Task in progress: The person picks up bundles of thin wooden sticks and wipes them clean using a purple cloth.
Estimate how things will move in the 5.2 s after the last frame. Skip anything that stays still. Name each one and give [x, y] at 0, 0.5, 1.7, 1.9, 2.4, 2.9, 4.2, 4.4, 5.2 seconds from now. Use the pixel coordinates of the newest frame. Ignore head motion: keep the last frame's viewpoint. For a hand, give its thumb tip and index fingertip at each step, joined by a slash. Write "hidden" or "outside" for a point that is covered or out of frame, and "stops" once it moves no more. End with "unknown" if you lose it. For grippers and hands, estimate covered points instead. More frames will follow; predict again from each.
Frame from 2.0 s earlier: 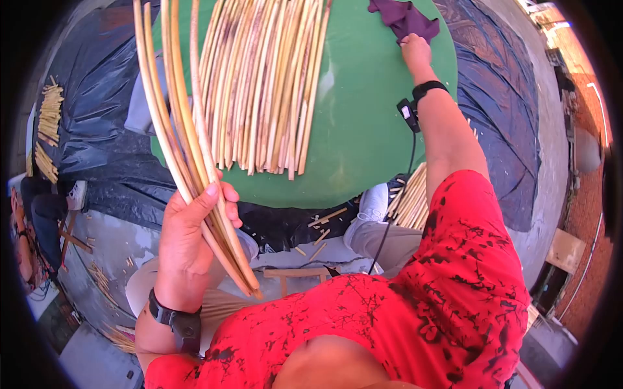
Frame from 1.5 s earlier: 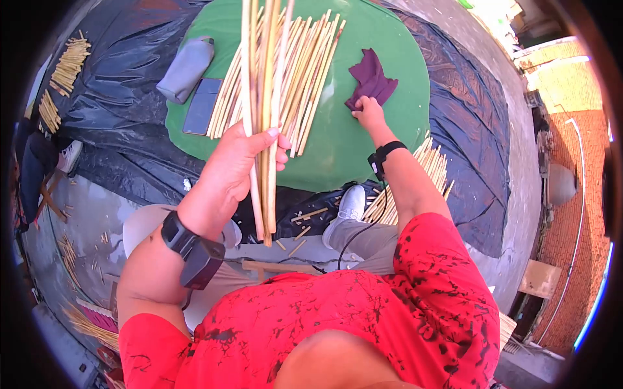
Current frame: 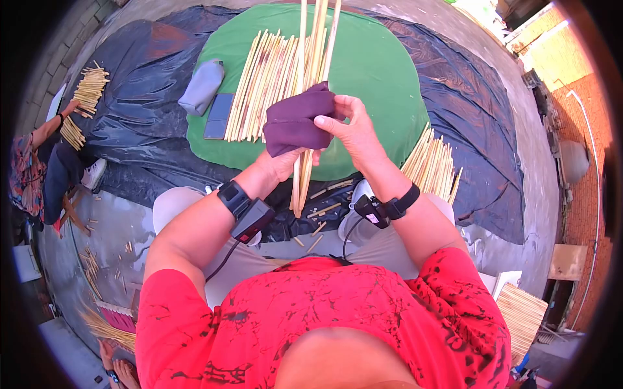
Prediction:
purple cloth: [297, 120] [312, 129] [372, 112] [373, 118] [430, 93] [324, 152] [371, 162] [382, 129] [361, 143]
bundle of thin wooden sticks: [311, 97] [339, 101] [396, 89] [386, 114] [340, 164] [364, 106] [375, 95] [362, 84] [357, 95]
left hand: [317, 135]/[320, 132] [329, 154]/[332, 160] [347, 138]/[349, 115] [365, 158]/[360, 148] [287, 242]/[282, 230] [327, 171]/[322, 148] [362, 134]/[350, 111] [344, 123]/[335, 100] [341, 129]/[339, 108]
right hand: [307, 125]/[318, 103] [318, 123]/[319, 112] [373, 102]/[374, 94] [373, 109]/[373, 98] [448, 80]/[444, 82] [333, 126]/[343, 111] [374, 143]/[371, 112] [376, 124]/[380, 102] [355, 141]/[359, 120]

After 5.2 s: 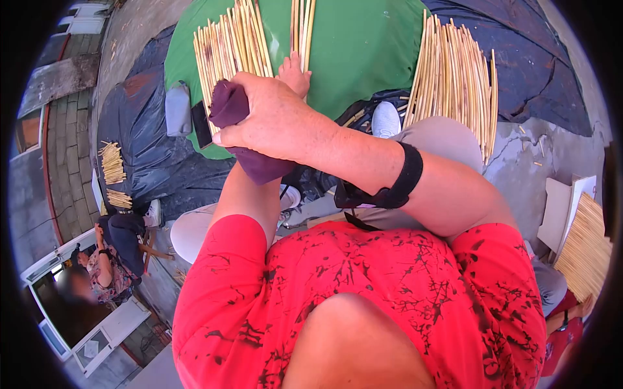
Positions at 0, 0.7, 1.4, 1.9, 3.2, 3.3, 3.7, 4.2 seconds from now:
purple cloth: [241, 126] [239, 133] [216, 185] [221, 163] [231, 156] [234, 156] [236, 149] [239, 136]
bundle of thin wooden sticks: [302, 29] [317, 19] [320, 66] [321, 42] [325, 19] [324, 14] [322, 6] [318, 4]
left hand: [309, 71]/[294, 52] [328, 74]/[313, 54] [329, 121]/[305, 79] [335, 90]/[310, 54] [339, 76]/[314, 51] [343, 71]/[312, 47] [332, 64]/[311, 47] [331, 53]/[304, 42]
right hand: [223, 138]/[232, 100] [227, 141]/[232, 105] [217, 200]/[208, 161] [223, 181]/[217, 142] [224, 178]/[221, 136] [224, 177]/[220, 135] [228, 168]/[226, 129] [230, 156]/[234, 117]

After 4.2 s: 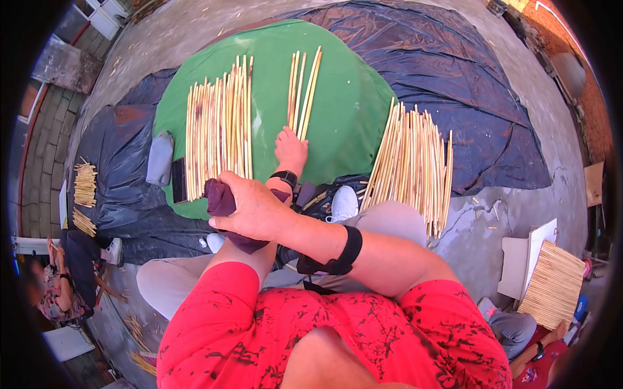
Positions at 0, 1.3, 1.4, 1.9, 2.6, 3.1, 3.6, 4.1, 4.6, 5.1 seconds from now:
purple cloth: [224, 204] [223, 209] [223, 207] [219, 216] [220, 205] [222, 199] [231, 165] [246, 144] [276, 97] [231, 180]
bundle of thin wooden sticks: [303, 95] [294, 101] [289, 114] [273, 126] stops
bundle of thin wooden sticks: hidden hidden hidden [242, 115] [243, 111] [243, 109] [215, 101] [235, 200] [115, 196] [254, 117]
left hand: [305, 138]/[284, 125] [299, 142]/[283, 128] [290, 145]/[273, 130] [253, 163]/[237, 159] [249, 158]/[241, 157] [250, 152]/[241, 151] [229, 157]/[234, 159] [216, 277]/[222, 286] [145, 260]/[150, 262] [244, 202]/[241, 187]
right hand: [214, 220]/[221, 187] [213, 220]/[219, 187] [214, 220]/[218, 188] [206, 226]/[212, 198] [206, 215]/[214, 186] [207, 211]/[215, 175] [238, 125]/[232, 134] [246, 120]/[253, 107] [302, 70]/[279, 69] [223, 163]/[233, 143]

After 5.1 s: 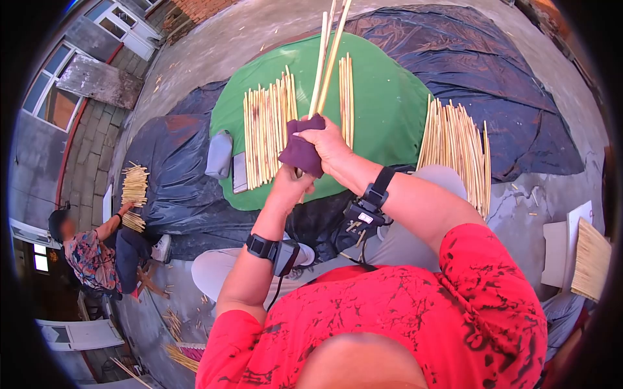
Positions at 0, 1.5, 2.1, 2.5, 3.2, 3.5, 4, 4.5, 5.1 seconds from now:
purple cloth: [303, 146] [351, 79] [339, 79] [337, 80] [300, 168] [313, 150] [310, 163] stops
bundle of thin wooden sticks: [319, 97] [278, 163] [281, 173] [283, 175] [313, 103] [326, 96] [332, 100] stops
left hand: [312, 168]/[309, 157] [232, 261]/[237, 250] [256, 261]/[262, 248] [263, 255]/[270, 250] [311, 144]/[309, 146] [326, 129]/[322, 129] [333, 128]/[324, 122] [325, 129]/[319, 125] [324, 126]/[321, 126]
right hand: [297, 130]/[303, 117] [353, 52]/[357, 51] [342, 50]/[343, 52] [357, 45]/[348, 50] [279, 148]/[282, 144] [294, 132]/[299, 132] [292, 155]/[299, 146] stops

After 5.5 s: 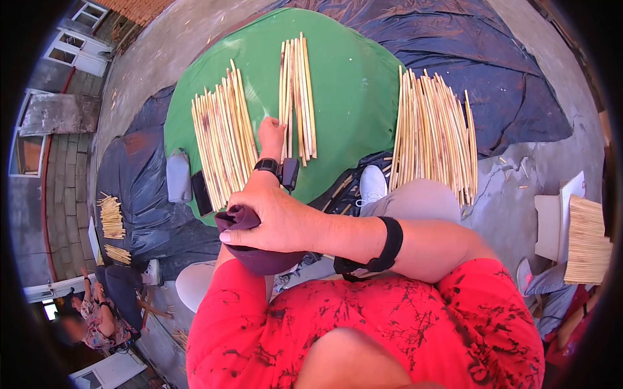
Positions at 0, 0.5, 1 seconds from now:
left hand: [283, 113]/[277, 112] [287, 126]/[280, 129] [291, 129]/[280, 124]

